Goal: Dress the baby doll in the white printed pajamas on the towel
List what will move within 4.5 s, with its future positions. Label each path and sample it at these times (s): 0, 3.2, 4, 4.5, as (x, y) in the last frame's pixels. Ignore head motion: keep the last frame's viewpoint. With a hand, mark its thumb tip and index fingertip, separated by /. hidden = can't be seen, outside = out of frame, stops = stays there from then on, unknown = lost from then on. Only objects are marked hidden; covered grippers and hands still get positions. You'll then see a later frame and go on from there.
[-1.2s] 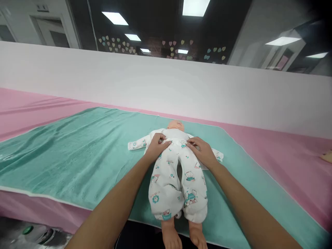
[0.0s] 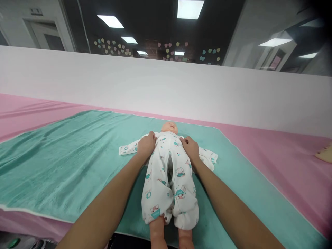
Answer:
left hand: (156, 139)/(155, 140) (161, 145)/(162, 144) (156, 140)/(157, 144) (152, 142)/(155, 140)

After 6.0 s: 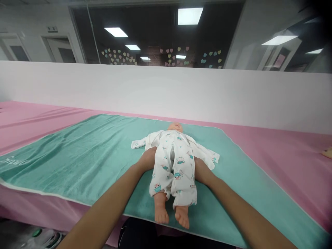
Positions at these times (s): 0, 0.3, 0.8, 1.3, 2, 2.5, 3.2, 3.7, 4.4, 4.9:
white printed pajama pants: (173, 167) (173, 170) (175, 171) (175, 171) (175, 171) (175, 181) (174, 181) (172, 186) (171, 182) (171, 181)
white printed pajama top: (174, 136) (173, 137) (173, 138) (170, 136) (176, 144) (174, 147) stops
right hand: (187, 166)/(183, 163) (193, 164)/(192, 168) (200, 150)/(205, 156) (180, 135)/(180, 136) (187, 163)/(187, 152) (197, 173)/(200, 177) (173, 203)/(173, 207) (181, 232)/(180, 238) (193, 220)/(189, 211) (196, 213)/(190, 202)

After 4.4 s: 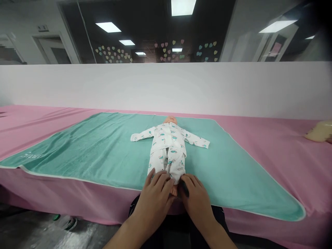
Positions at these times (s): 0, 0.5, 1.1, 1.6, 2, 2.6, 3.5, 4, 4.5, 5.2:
white printed pajama pants: (167, 163) (167, 163) (168, 164) (169, 165) (169, 166) (169, 168) (168, 175) stops
left hand: (173, 193)/(177, 182) (176, 194)/(177, 180) (174, 189)/(177, 185) (174, 193)/(176, 191) (175, 182)/(179, 184) (183, 195)/(188, 183) (167, 197)/(174, 196) (147, 136)/(147, 130) (132, 135)/(134, 131) (166, 123)/(166, 125)
right hand: (183, 187)/(180, 181) (186, 183)/(181, 175) (189, 193)/(184, 189) (195, 203)/(188, 195) (191, 201)/(186, 188) (191, 199)/(191, 197) (198, 209)/(192, 210) (188, 140)/(189, 134) (195, 137)/(192, 132) unknown

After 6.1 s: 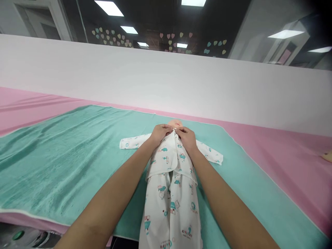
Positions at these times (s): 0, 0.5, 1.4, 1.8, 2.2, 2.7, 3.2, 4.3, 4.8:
left hand: (174, 128)/(173, 129) (175, 129)/(172, 134) (174, 131)/(172, 129) (173, 132)/(173, 133) (174, 136)/(174, 138) (175, 139)/(180, 133) (175, 139)/(177, 132) (175, 139)/(172, 141) (176, 138)/(176, 137)
right hand: (177, 130)/(176, 131) (177, 133)/(173, 134) (177, 137)/(173, 131) (179, 138)/(176, 133) (176, 141)/(178, 141) (177, 142)/(179, 144) (178, 142)/(179, 144) (180, 139)/(177, 141) (179, 139)/(178, 140)

